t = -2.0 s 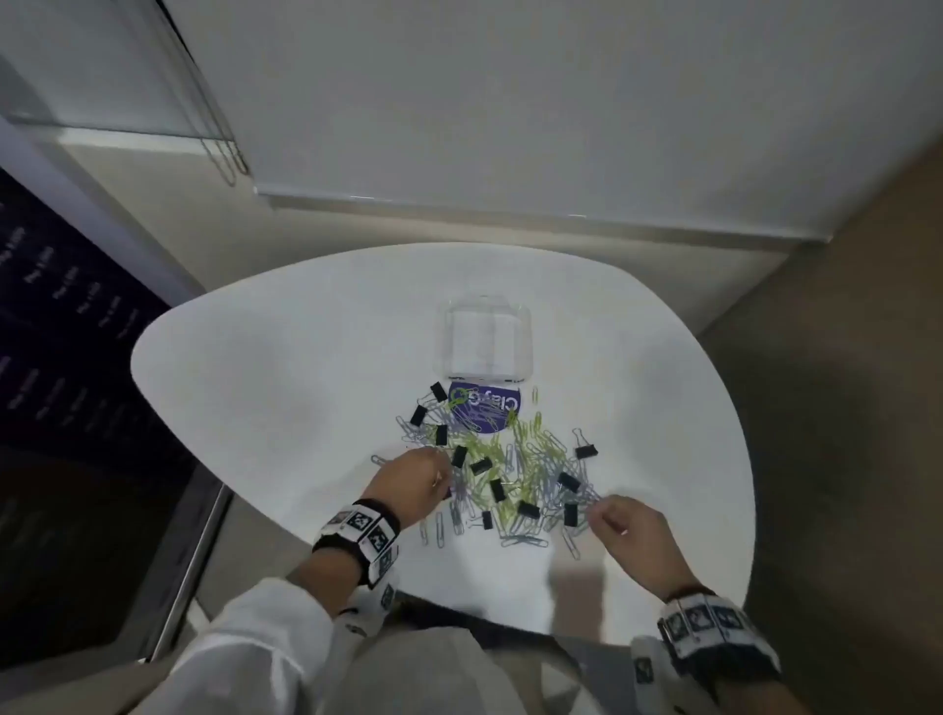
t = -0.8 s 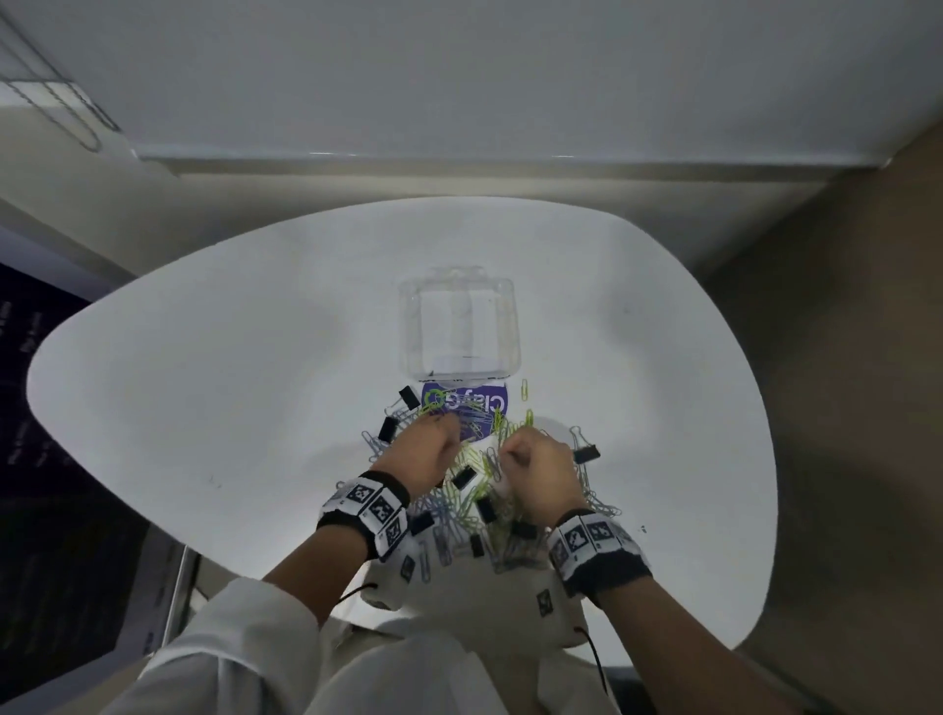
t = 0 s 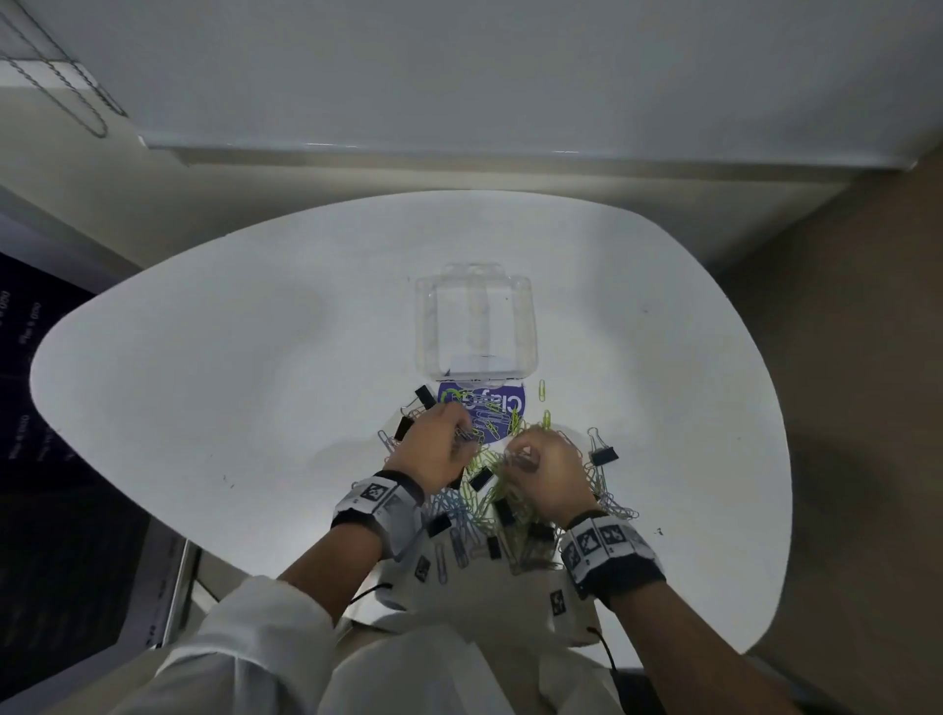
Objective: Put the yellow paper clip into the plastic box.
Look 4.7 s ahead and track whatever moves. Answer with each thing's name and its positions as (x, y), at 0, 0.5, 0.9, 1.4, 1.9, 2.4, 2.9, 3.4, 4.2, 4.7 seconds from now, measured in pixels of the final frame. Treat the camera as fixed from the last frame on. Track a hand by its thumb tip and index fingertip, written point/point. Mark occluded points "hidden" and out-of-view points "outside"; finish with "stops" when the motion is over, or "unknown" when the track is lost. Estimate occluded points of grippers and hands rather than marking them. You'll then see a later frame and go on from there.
silver paper clip: hidden hidden hidden hidden hidden (451, 345) (443, 322) (436, 302) stops
bunch of yellow and silver paper clips: hidden hidden hidden hidden (531, 447) (528, 408) (459, 327) (455, 345) stops
left hand: (475, 441)/(469, 431) (470, 423)/(466, 429) (466, 422)/(469, 427) (486, 430)/(470, 435) (471, 446)/(470, 427) (455, 349)/(448, 367) (435, 335)/(440, 325) (458, 427)/(471, 412) (443, 381)/(449, 376) (438, 391)/(448, 379)
right hand: (496, 465)/(507, 458) (515, 454)/(515, 454) (533, 445)/(526, 443) (514, 442)/(531, 425) (524, 445)/(524, 449) (522, 409)/(532, 414) (468, 332)/(464, 321) (481, 351)/(471, 335) (487, 359)/(488, 362) (468, 352)/(468, 336)

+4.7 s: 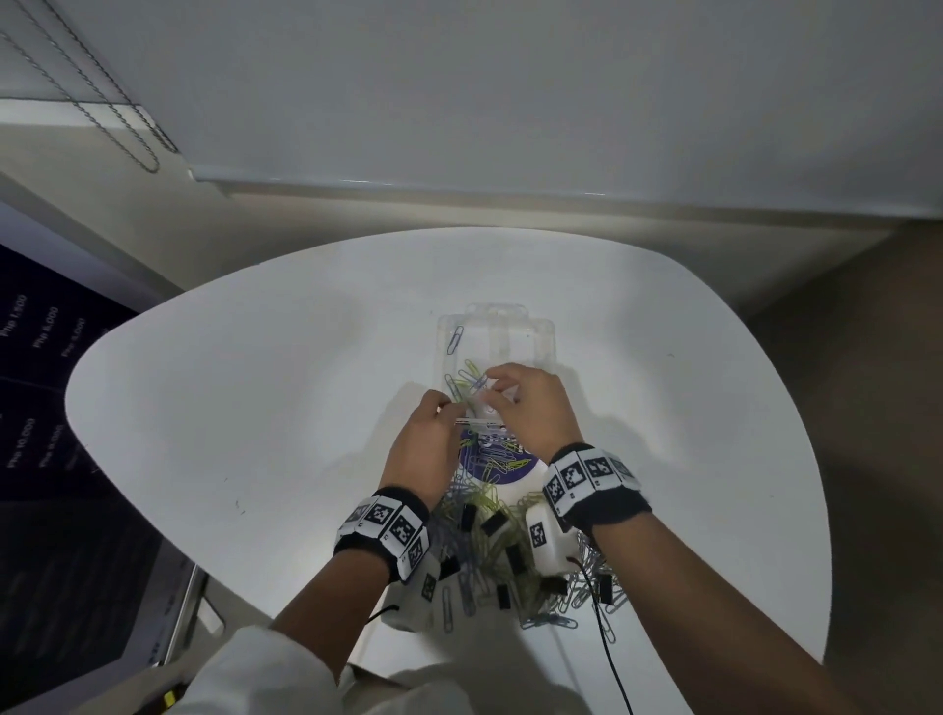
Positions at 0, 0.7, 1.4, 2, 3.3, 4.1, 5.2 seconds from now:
left hand: (453, 428)/(464, 416) (446, 487)/(463, 466) (457, 506)/(469, 494) (464, 473)/(478, 469) (468, 472)/(465, 479) (476, 466)/(461, 496) (471, 411)/(481, 429)
right hand: (485, 391)/(486, 374) (532, 479)/(516, 473) (510, 484)/(511, 480) (536, 476)/(521, 470) (533, 480)/(516, 474) (502, 505)/(508, 506) (505, 469)/(513, 488)

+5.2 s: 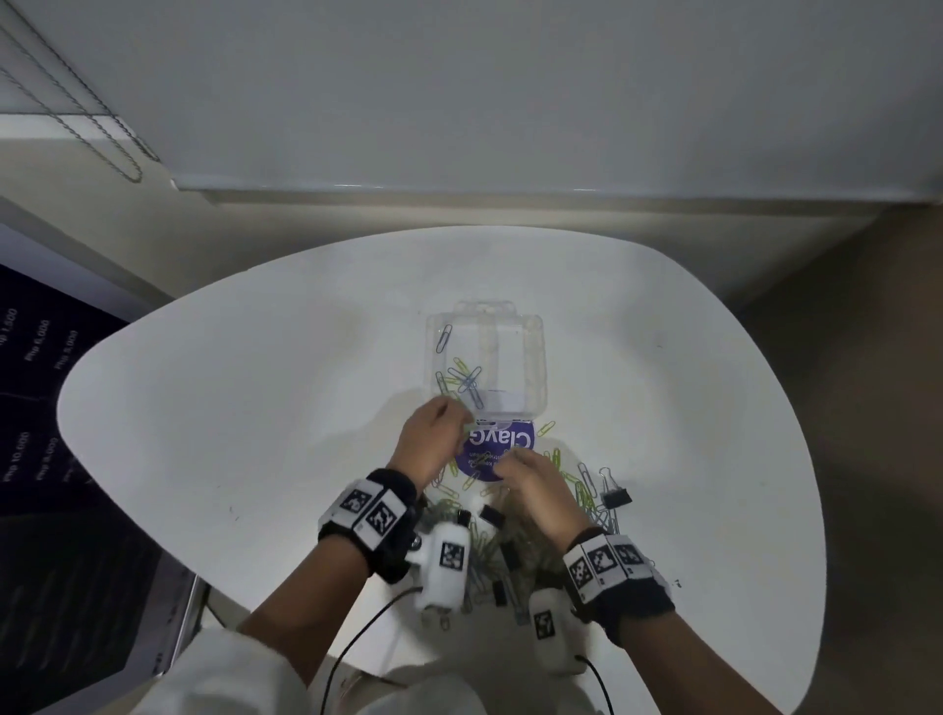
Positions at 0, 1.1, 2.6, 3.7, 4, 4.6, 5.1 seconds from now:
left hand: (460, 408)/(470, 425) (452, 488)/(466, 463) (444, 462)/(459, 462) (418, 465)/(423, 469) (441, 470)/(439, 486) (443, 520)/(433, 516) (444, 499)/(436, 493)
right hand: (495, 465)/(504, 483) (539, 487)/(526, 459) (529, 479)/(519, 464) (530, 491)/(516, 474) (532, 482)/(516, 494) (541, 500)/(521, 476) (475, 515)/(492, 503)

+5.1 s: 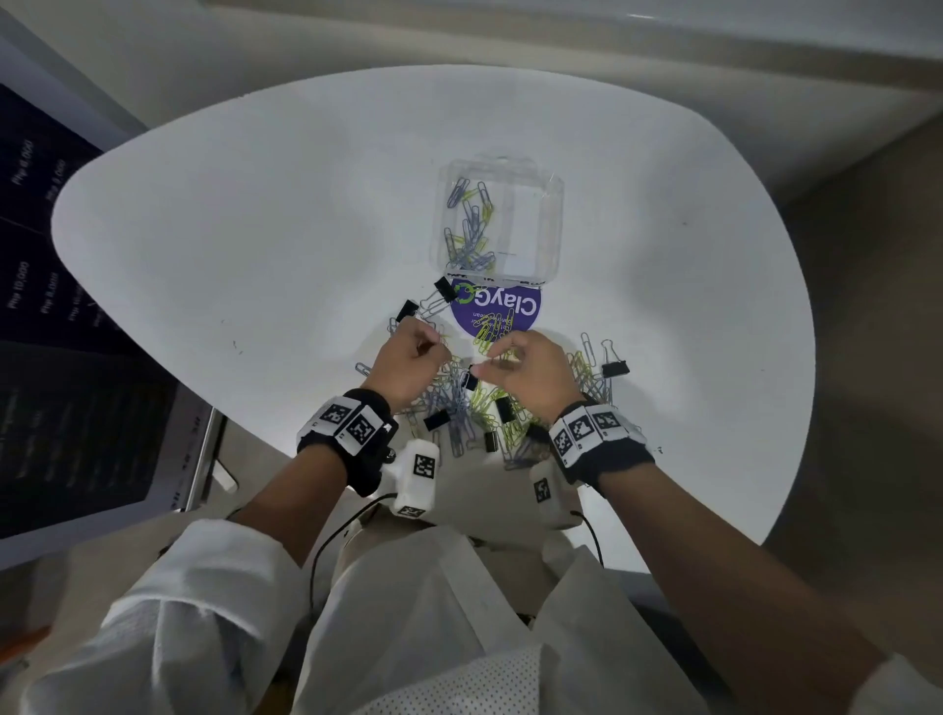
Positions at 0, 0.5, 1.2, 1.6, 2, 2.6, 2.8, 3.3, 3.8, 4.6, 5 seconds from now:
bunch of yellow and silver paper clips: hidden (423, 350) (402, 356) (404, 354) hidden hidden hidden (472, 203) (466, 239) stops
left hand: (445, 348)/(437, 342) (418, 343)/(429, 348) (400, 350)/(418, 333) (387, 363)/(412, 342) (400, 349)/(410, 369) (420, 378)/(420, 379) (445, 313)/(439, 324) (472, 180)/(478, 196) (421, 271)/(434, 263) (404, 386)/(398, 379) (406, 374)/(393, 372)
right hand: (474, 366)/(492, 358) (464, 363)/(465, 365) (464, 346)/(471, 355) (437, 381)/(441, 366) (454, 375)/(454, 375) (488, 344)/(494, 341) (499, 286)/(500, 283) (490, 228)/(477, 229) (505, 268)/(493, 253) (464, 384)/(457, 374) (446, 376)/(447, 379)

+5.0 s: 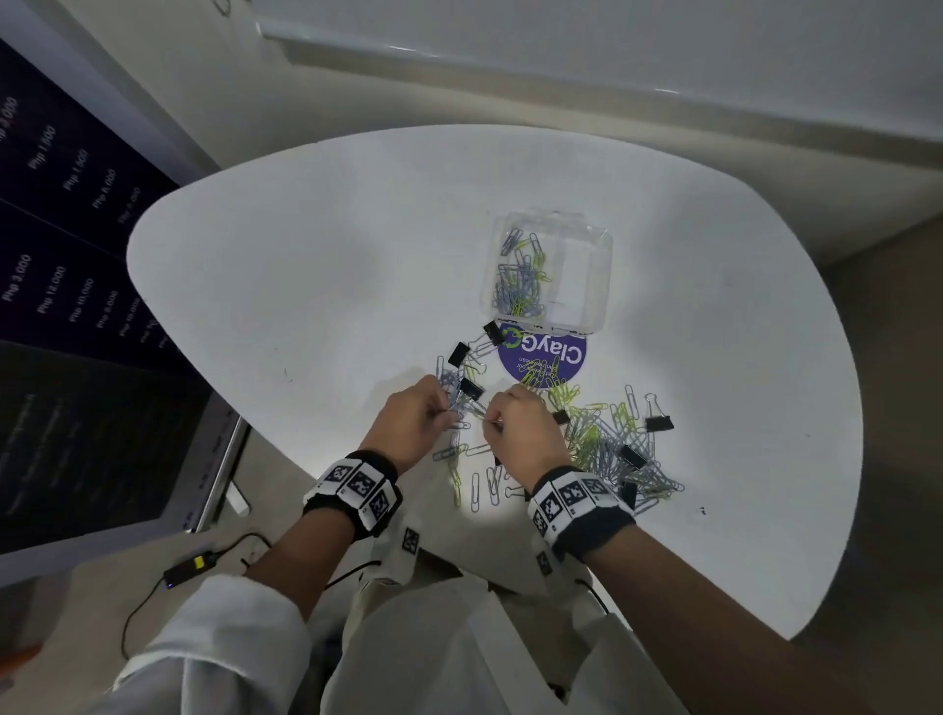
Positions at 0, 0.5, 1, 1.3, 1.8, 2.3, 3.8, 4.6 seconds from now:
bunch of silver paper clips: hidden hidden hidden (441, 385) (444, 377) (437, 373) hidden (507, 348)
left hand: (452, 414)/(440, 411) (443, 396)/(455, 378) (420, 370)/(419, 390) (445, 395)/(440, 370) (439, 380)/(433, 393) (430, 380)/(440, 389) (541, 359)/(515, 381) (523, 355)/(510, 368)
right hand: (491, 419)/(491, 422) (516, 397)/(499, 393) (491, 406)/(499, 403) (503, 405)/(502, 399) (514, 394)/(502, 392) (510, 398)/(508, 400) (557, 385)/(571, 401) (566, 391)/(567, 406)

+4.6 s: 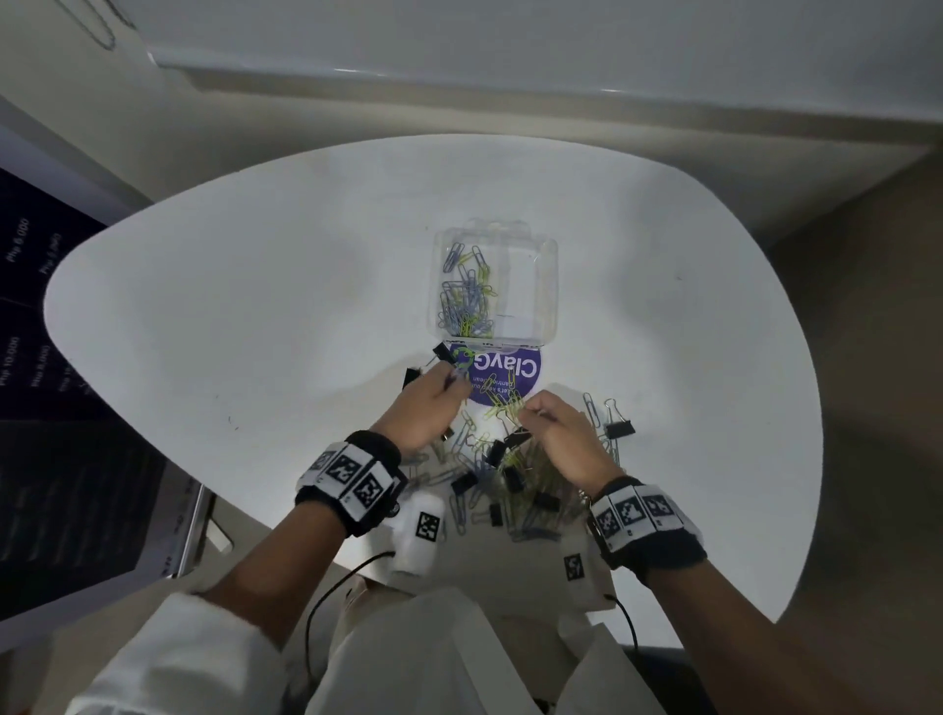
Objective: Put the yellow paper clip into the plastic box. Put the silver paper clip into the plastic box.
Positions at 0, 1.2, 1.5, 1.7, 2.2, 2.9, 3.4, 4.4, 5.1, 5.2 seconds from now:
bunch of silver paper clips: (458, 370) (455, 296) stops
black binder clip: (411, 379) (411, 379) (411, 379) (411, 379) (411, 379) (411, 379) (411, 379) (416, 384) (390, 369) (390, 369)
left hand: (470, 380)/(458, 394) (421, 379)/(442, 348) (427, 373)/(435, 353) (429, 413)/(426, 400) (432, 445)/(441, 437) (404, 464)/(397, 462) (402, 440)/(403, 419) (421, 386)/(406, 389) (419, 406)/(416, 393) (421, 407)/(421, 395)
right hand: (520, 409)/(523, 424) (482, 331)/(461, 319) (532, 358)/(518, 341) (536, 402)/(541, 381) (507, 423)/(500, 403) (496, 415)/(485, 408) (497, 410)/(477, 402) (454, 405)/(452, 395) (478, 398)/(489, 376) (480, 397)/(498, 372)

